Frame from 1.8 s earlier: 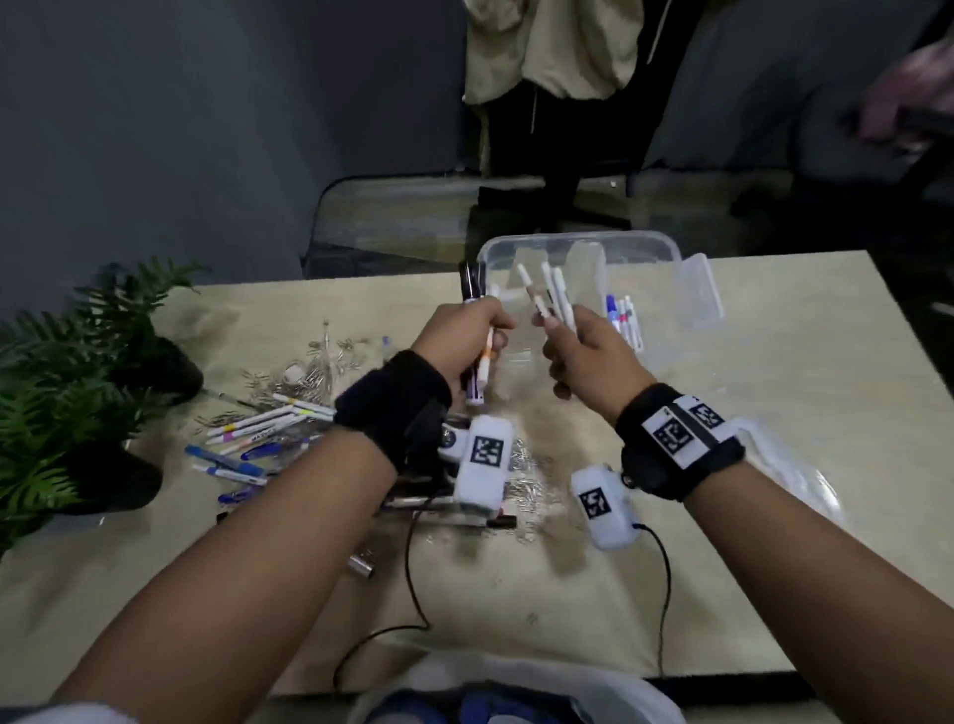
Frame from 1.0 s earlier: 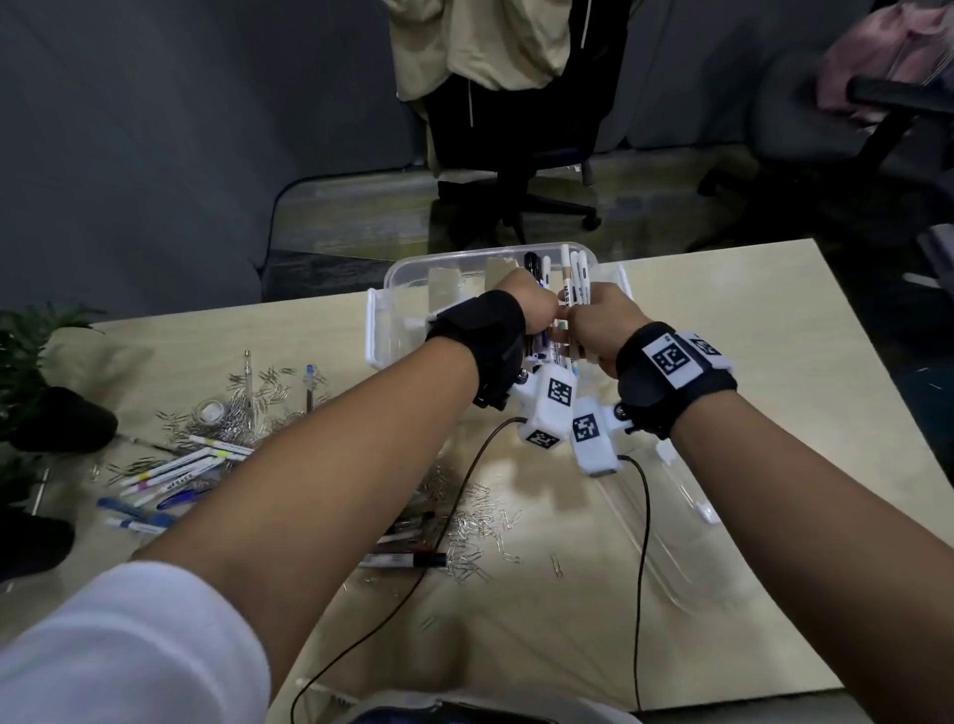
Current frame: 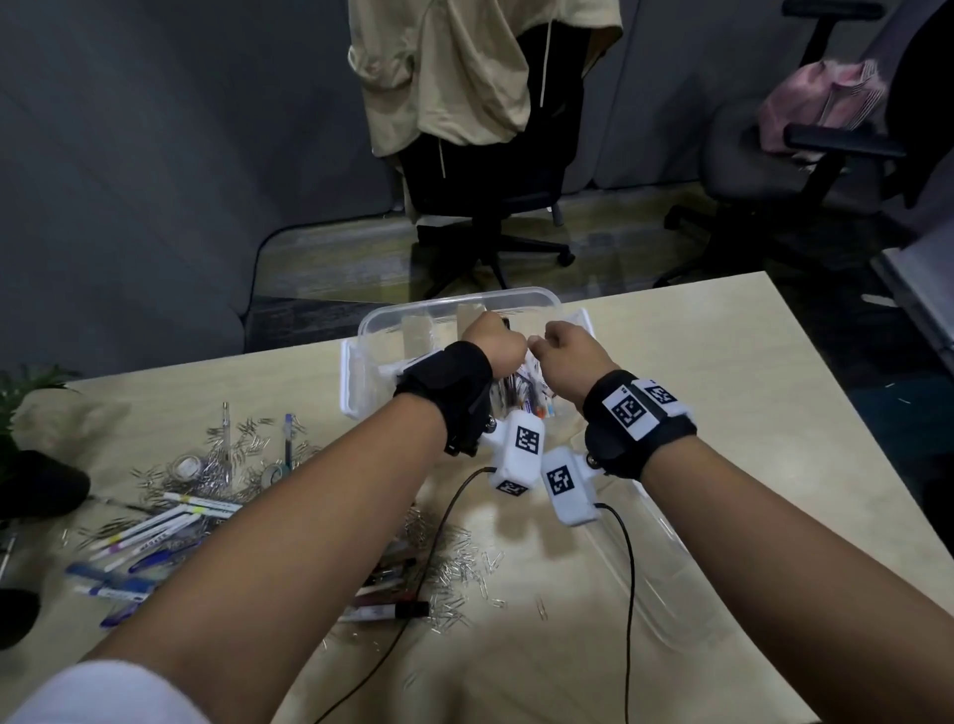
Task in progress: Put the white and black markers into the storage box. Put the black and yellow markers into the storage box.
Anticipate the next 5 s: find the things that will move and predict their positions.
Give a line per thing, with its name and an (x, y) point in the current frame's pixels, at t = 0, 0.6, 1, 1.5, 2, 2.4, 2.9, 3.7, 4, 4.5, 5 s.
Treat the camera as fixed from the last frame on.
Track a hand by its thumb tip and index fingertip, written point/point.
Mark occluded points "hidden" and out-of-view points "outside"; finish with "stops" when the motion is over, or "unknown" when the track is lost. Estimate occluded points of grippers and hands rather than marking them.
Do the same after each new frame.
black-capped marker bunched with thin white markers: hidden hidden hidden (99, 675) (114, 677) (102, 684) (108, 682) (87, 667) (94, 644) (119, 566) (160, 530)
silver marker with black cap: hidden hidden hidden (202, 678) (202, 678) (202, 678) (202, 678) (208, 665) (209, 673) (203, 648) (216, 506)
white marker with blue end: hidden hidden hidden outside outside outside outside hidden hidden (202, 623) (212, 510)
left hand: (520, 345)/(502, 331) (443, 362)/(456, 364) (226, 532)/(229, 541) (142, 702)/outside (177, 685)/(165, 705) (112, 705)/outside (109, 702)/(92, 713) (85, 660)/(97, 675) (90, 640)/(97, 659) (108, 569)/(116, 557) (141, 545)/(151, 532)
right hand: (530, 334)/(533, 348) (476, 369)/(460, 369) (313, 530)/(305, 539) (239, 688)/(251, 687) outside/(288, 720) outside (234, 712)/(266, 685) (224, 679)/(244, 655) (218, 697)/(257, 669) (195, 649)/(220, 633) (225, 517)/(233, 503)

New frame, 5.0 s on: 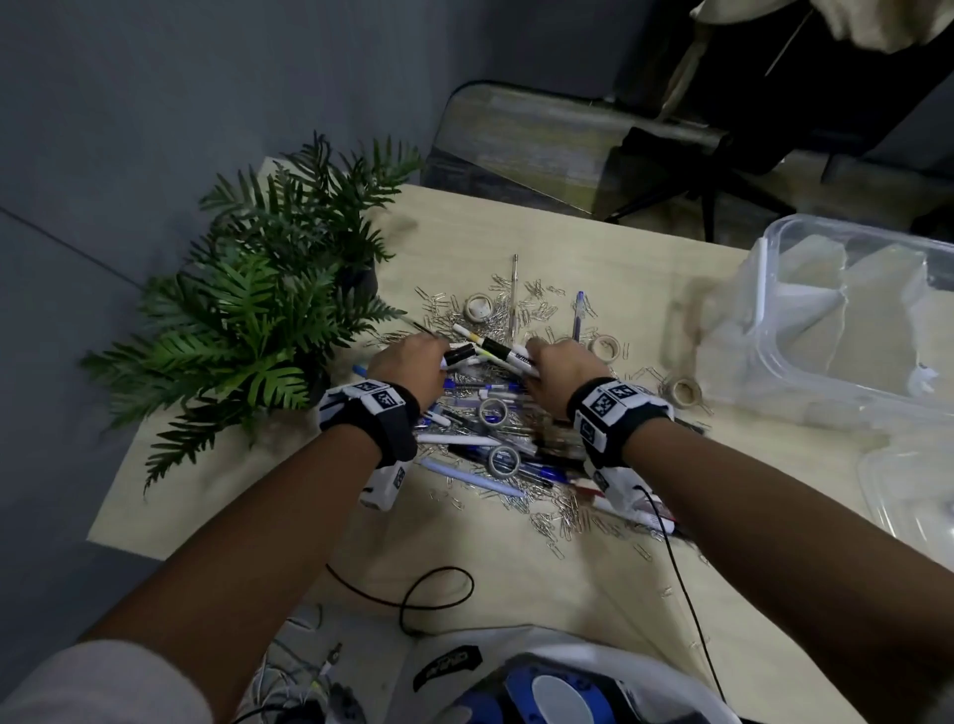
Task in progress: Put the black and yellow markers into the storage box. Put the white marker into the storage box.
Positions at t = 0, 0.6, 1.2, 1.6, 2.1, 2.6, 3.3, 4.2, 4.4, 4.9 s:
black-capped marker bunched with thin white markers: (447, 358) (434, 326) (677, 327) (951, 321) outside (936, 364) (936, 364) hidden hidden hidden
silver marker with black cap: (510, 357) (529, 362) (786, 326) outside outside (915, 353) stops
white marker with blue end: (523, 361) (545, 358) (850, 351) outside outside outside hidden hidden hidden hidden
thick white marker with black cap: (638, 517) (638, 517) (638, 517) (638, 517) (638, 517) (638, 517) (638, 517) (638, 517) (645, 531) (672, 495)
left hand: (440, 366)/(445, 357) (431, 339)/(421, 336) (713, 303)/(713, 324) outside outside outside (786, 351)/(789, 353) (579, 476)/(588, 479) (580, 474)/(587, 476) (536, 432)/(549, 439)
right hand: (529, 372)/(537, 362) (535, 383)/(559, 384) (799, 355)/(798, 349) outside outside outside (810, 428)/(804, 428) (684, 539)/(684, 533) (692, 540)/(683, 524) (687, 506)/(693, 487)

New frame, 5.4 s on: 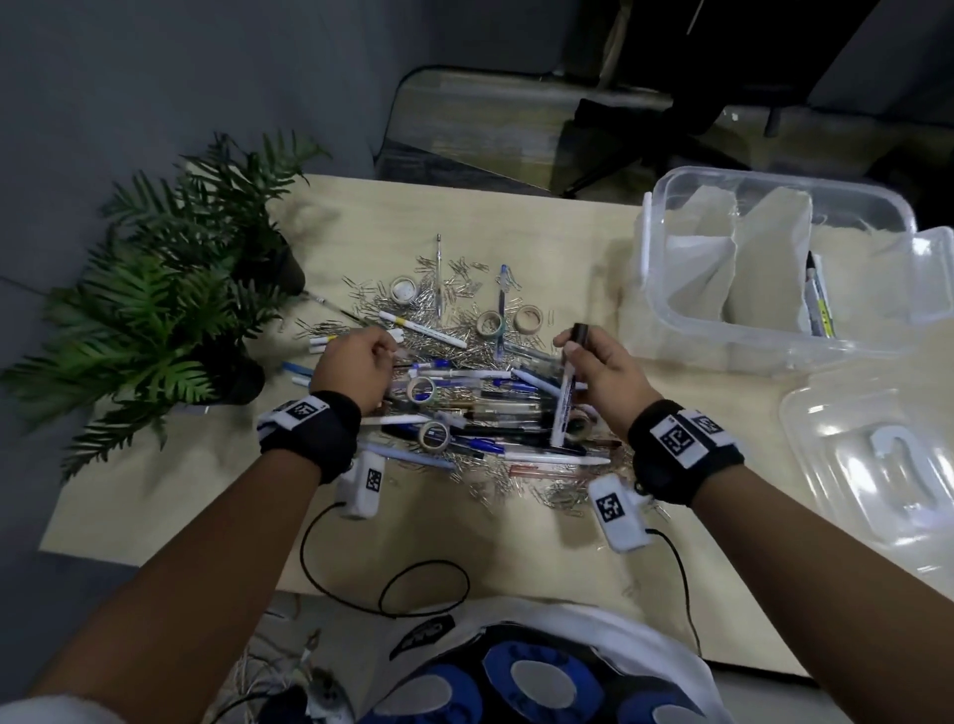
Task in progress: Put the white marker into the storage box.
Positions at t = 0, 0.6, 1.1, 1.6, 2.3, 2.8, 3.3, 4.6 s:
thick white marker with black cap: (568, 385) (472, 342) (439, 329) (443, 330) hidden hidden hidden (764, 416)
thin white marker with yellow band: (422, 330) (422, 330) (406, 323) (416, 326) (495, 350) (504, 368) (552, 381) (751, 353)
bunch of thin white markers: (331, 342) (375, 340) (375, 335) (374, 339) (311, 366) (312, 386) (314, 391) (538, 320)
left hand: (381, 350)/(395, 355) (342, 331)/(361, 327) (346, 335)/(357, 329) (356, 342)/(364, 324) (313, 370)/(305, 390) (305, 400)/(312, 377) (318, 409)/(317, 405) (547, 329)/(559, 324)
right hand: (569, 342)/(555, 343) (458, 345)/(465, 346) (432, 336)/(438, 334) (431, 348)/(446, 341) (481, 360)/(489, 352) (502, 386)/(504, 381) (545, 393)/(550, 394) (744, 407)/(715, 389)

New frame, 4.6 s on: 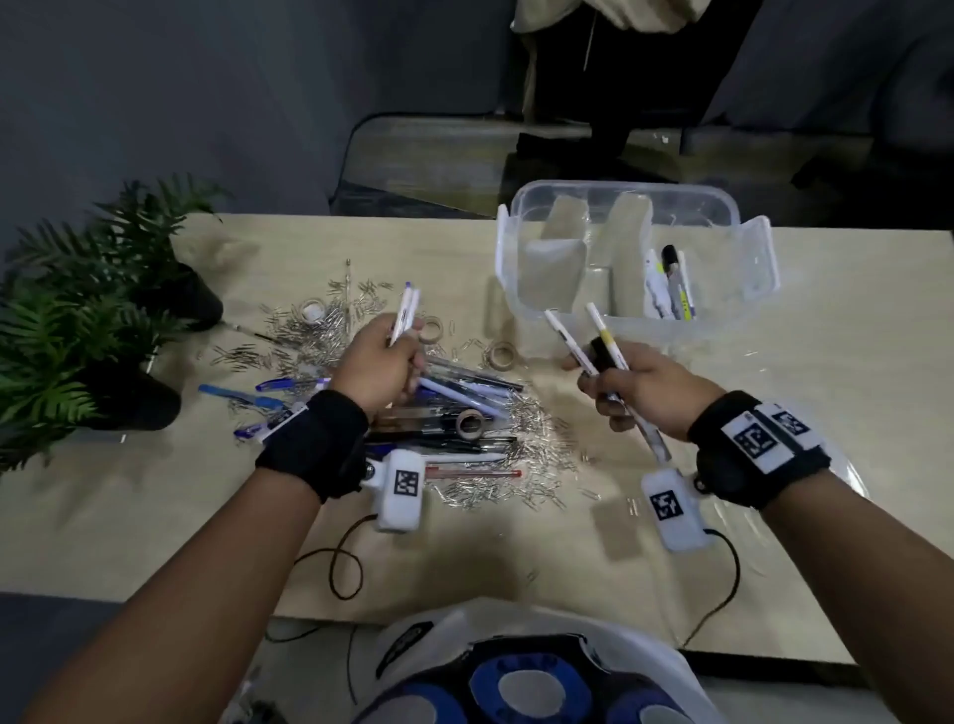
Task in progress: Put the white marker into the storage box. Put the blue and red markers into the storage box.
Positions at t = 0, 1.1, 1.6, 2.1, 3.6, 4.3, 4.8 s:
thick white marker with black cap: (626, 397) (685, 287) (665, 284) stops
thin white marker with yellow band: (608, 340) (730, 203) (706, 246) (685, 285) stops
bunch of thin white markers: (402, 322) (671, 233) (663, 258) (655, 286) hidden hidden hidden
black and pale blue pen bunch: hidden hidden hidden hidden hidden (389, 435) (302, 379)
red and white pen bunch: (471, 472) (471, 472) (471, 472) (471, 472) (471, 472) (471, 475) (462, 446)
left hand: (410, 330)/(424, 325) (693, 238)/(682, 233) (667, 266)/(680, 265) (451, 370)/(459, 373) (372, 454)/(388, 429) (376, 437)/(382, 423) (300, 381)/(317, 399)
right hand: (594, 388)/(567, 373) (712, 214)/(732, 201) (704, 259)/(692, 234) (553, 359)/(536, 356) (491, 478)/(487, 471) (487, 486)/(487, 476) (438, 459)/(454, 452)

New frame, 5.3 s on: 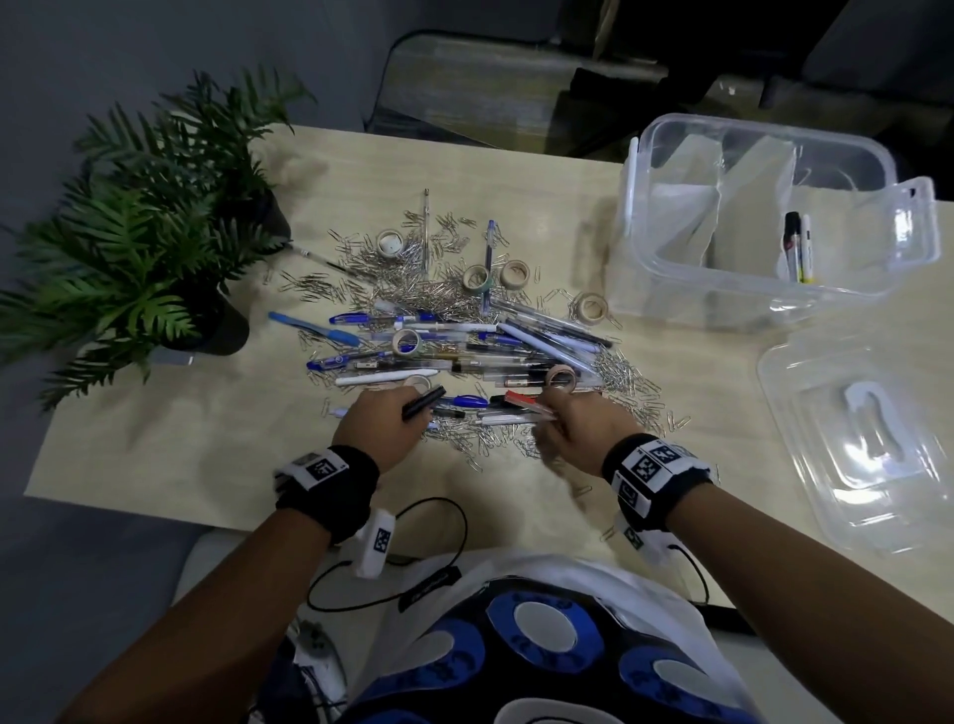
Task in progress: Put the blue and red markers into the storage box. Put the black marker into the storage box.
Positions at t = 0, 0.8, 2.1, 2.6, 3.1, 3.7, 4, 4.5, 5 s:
black and pale blue pen bunch: (422, 403) (423, 403) (496, 331) (700, 193) (706, 206) (714, 252) stops
red and white pen bunch: (528, 402) (530, 391) (596, 297) (826, 202) (807, 210) (770, 255) hidden hidden hidden
left hand: (424, 409)/(423, 418) (419, 412)/(409, 404) (523, 319)/(530, 301) (748, 187)/(749, 177) (759, 185)/(741, 189) (730, 166)/(746, 169) (556, 258)/(566, 258) (442, 390)/(452, 395) (442, 399)/(452, 388)
right hand: (543, 420)/(542, 408) (537, 424)/(553, 406) (594, 315)/(586, 324) (809, 194)/(788, 192) (786, 188)/(769, 205) (793, 211)/(774, 202) (666, 297)/(659, 294) (554, 394)/(541, 396) (527, 397)/(534, 395)

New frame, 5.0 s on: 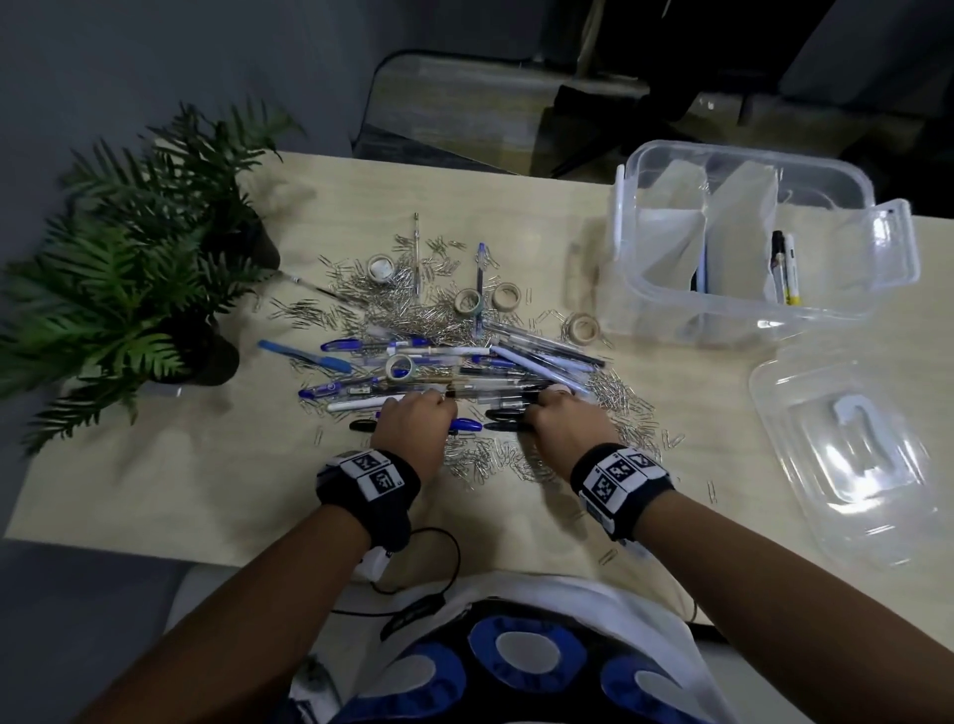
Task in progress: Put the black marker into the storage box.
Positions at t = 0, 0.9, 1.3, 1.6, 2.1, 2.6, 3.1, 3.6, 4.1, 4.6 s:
blue, black and white pen bunch: (452, 425) (411, 355) (431, 427) (433, 427) (428, 370) (366, 382) (369, 393) (384, 361) (466, 261) (704, 228)
bunch of black pens: (510, 421) (509, 422) (507, 422) (507, 424) (521, 370) (507, 393) (484, 379) (492, 372) (588, 271) (803, 232)
left hand: (437, 424)/(447, 413) (409, 363)/(407, 353) (426, 426)/(421, 422) (425, 431)/(419, 424) (430, 383)/(423, 388) (365, 393)/(360, 393) (360, 406)/(360, 390) (363, 380)/(364, 365) (476, 264)/(485, 285) (728, 227)/(742, 226)
right hand: (522, 421)/(529, 418) (516, 427)/(529, 416) (517, 428)/(519, 410) (516, 421)/(520, 414) (525, 388)/(534, 374) (514, 400)/(515, 400) (513, 394)/(511, 386) (504, 390)/(512, 369) (587, 292)/(573, 284) (790, 224)/(778, 211)

